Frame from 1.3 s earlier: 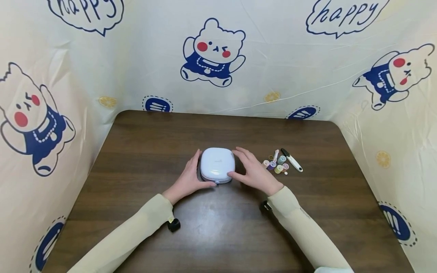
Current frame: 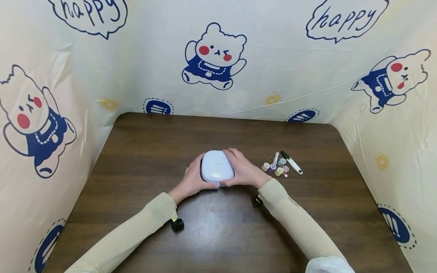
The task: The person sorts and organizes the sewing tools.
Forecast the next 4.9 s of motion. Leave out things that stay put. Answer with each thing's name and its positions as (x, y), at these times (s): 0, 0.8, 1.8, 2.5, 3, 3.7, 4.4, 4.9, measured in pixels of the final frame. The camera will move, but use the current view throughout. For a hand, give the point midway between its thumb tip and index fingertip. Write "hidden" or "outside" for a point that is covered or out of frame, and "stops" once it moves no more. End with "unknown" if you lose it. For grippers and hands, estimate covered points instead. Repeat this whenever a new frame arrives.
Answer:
right hand: (216, 166) (218, 163) (222, 152) (229, 141) (230, 142) (229, 140) (231, 146) (225, 163)

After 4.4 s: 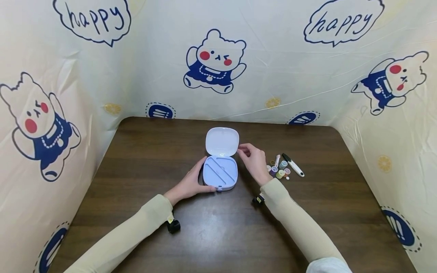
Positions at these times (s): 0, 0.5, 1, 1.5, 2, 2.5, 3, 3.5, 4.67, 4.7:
blue divided insert tray: (221, 171) (221, 171) (220, 172) (220, 172) (221, 172) (220, 172) (223, 170) (240, 165) (243, 150) (243, 150)
right hand: (232, 149) (226, 166) (219, 176) (218, 176) (219, 176) (219, 175) (224, 173) (239, 168) (241, 153) (241, 154)

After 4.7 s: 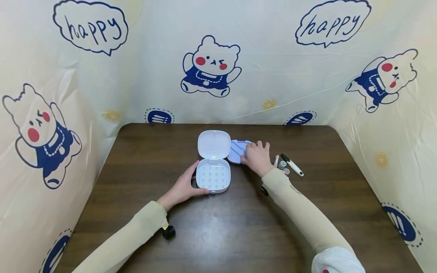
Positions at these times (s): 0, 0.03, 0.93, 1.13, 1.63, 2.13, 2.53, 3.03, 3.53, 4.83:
right hand: (240, 155) (239, 155) (239, 155) (240, 155) (240, 155) (242, 156) (239, 162) (237, 170) (245, 170) (281, 171)

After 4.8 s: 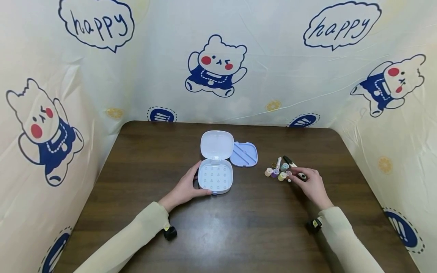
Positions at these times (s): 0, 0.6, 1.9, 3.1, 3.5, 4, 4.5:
orange thread spool: (289, 174) (288, 175) (289, 174) (286, 170) (275, 170) (265, 169) (255, 169)
right hand: (284, 173) (283, 174) (284, 174) (282, 170) (271, 170) (260, 170) (249, 169)

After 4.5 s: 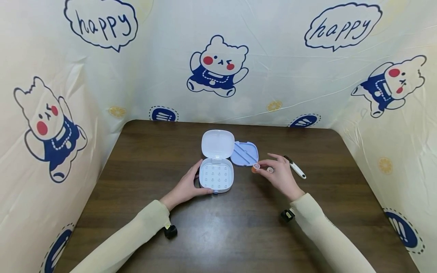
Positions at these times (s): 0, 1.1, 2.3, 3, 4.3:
orange thread spool: (255, 168) (231, 167) (216, 167) (210, 165) (207, 165)
right hand: (250, 169) (225, 167) (209, 166) (203, 165) (201, 167)

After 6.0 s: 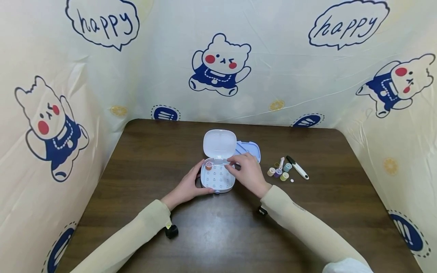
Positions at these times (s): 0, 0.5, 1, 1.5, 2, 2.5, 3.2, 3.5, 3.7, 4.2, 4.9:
right hand: (220, 165) (233, 167) (248, 169) (265, 172) (278, 173) (281, 176) stops

